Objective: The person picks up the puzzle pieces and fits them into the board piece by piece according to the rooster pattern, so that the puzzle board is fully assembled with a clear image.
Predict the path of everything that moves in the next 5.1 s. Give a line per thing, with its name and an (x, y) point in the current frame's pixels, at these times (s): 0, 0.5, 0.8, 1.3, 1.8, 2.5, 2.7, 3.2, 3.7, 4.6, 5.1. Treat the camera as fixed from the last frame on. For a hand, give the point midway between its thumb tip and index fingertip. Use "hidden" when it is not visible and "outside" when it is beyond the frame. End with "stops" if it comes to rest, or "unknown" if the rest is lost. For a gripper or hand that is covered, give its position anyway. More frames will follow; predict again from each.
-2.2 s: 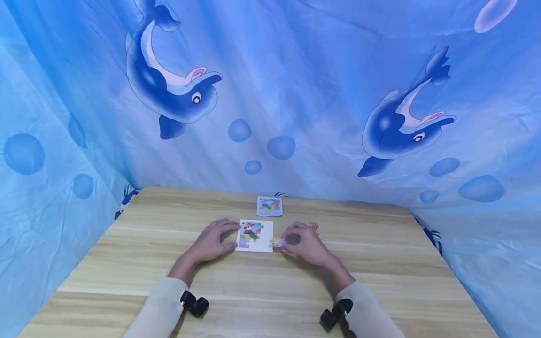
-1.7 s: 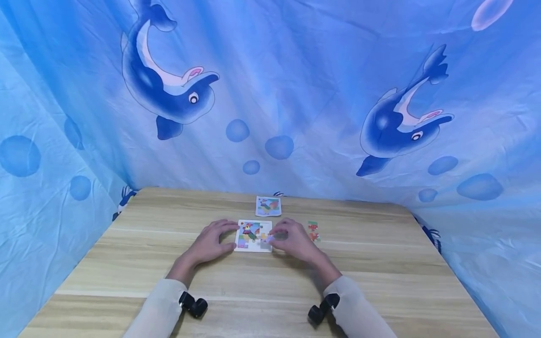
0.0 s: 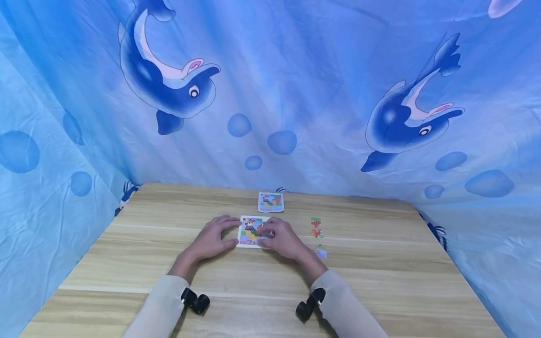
green and red puzzle piece: (316, 222) (316, 222) (316, 222) (316, 222) (316, 222) (317, 222) (316, 221) (316, 221) (310, 221) (274, 220) (267, 223)
right hand: (252, 241) (249, 243) (249, 242) (273, 227) (315, 220) (316, 224) (315, 224) (316, 224) (307, 222) (270, 221) (265, 224)

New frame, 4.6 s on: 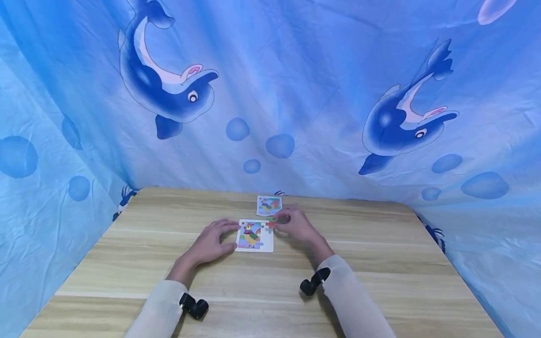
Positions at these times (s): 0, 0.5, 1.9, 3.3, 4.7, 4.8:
orange puzzle piece: (315, 236) (315, 236) (315, 236) (316, 236) (288, 224) (286, 224)
right hand: (268, 225) (264, 227) (297, 222) (315, 240) (287, 227) (285, 227)

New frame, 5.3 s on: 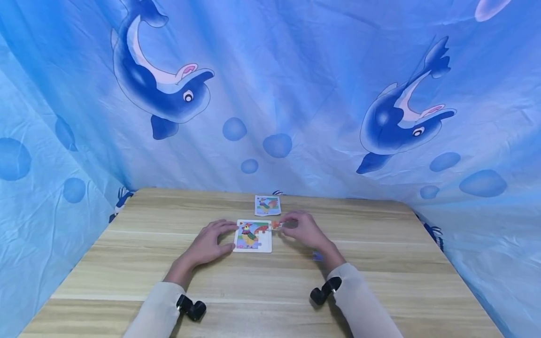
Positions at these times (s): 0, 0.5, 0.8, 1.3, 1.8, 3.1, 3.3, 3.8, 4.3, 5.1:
orange puzzle piece: (276, 225) (267, 231) (264, 232) stops
right hand: (275, 228) (267, 234) (263, 236) (262, 237) (261, 236) (286, 234) (304, 240) (319, 255) stops

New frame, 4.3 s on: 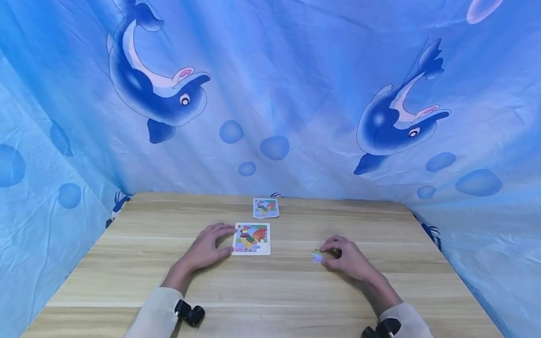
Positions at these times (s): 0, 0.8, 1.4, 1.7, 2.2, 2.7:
lavender puzzle piece with green tab: (318, 257) (317, 257) (294, 247) (281, 242) (264, 247) (261, 247)
right hand: (317, 260) (316, 261) (292, 249) (278, 245) (261, 248) (259, 249)

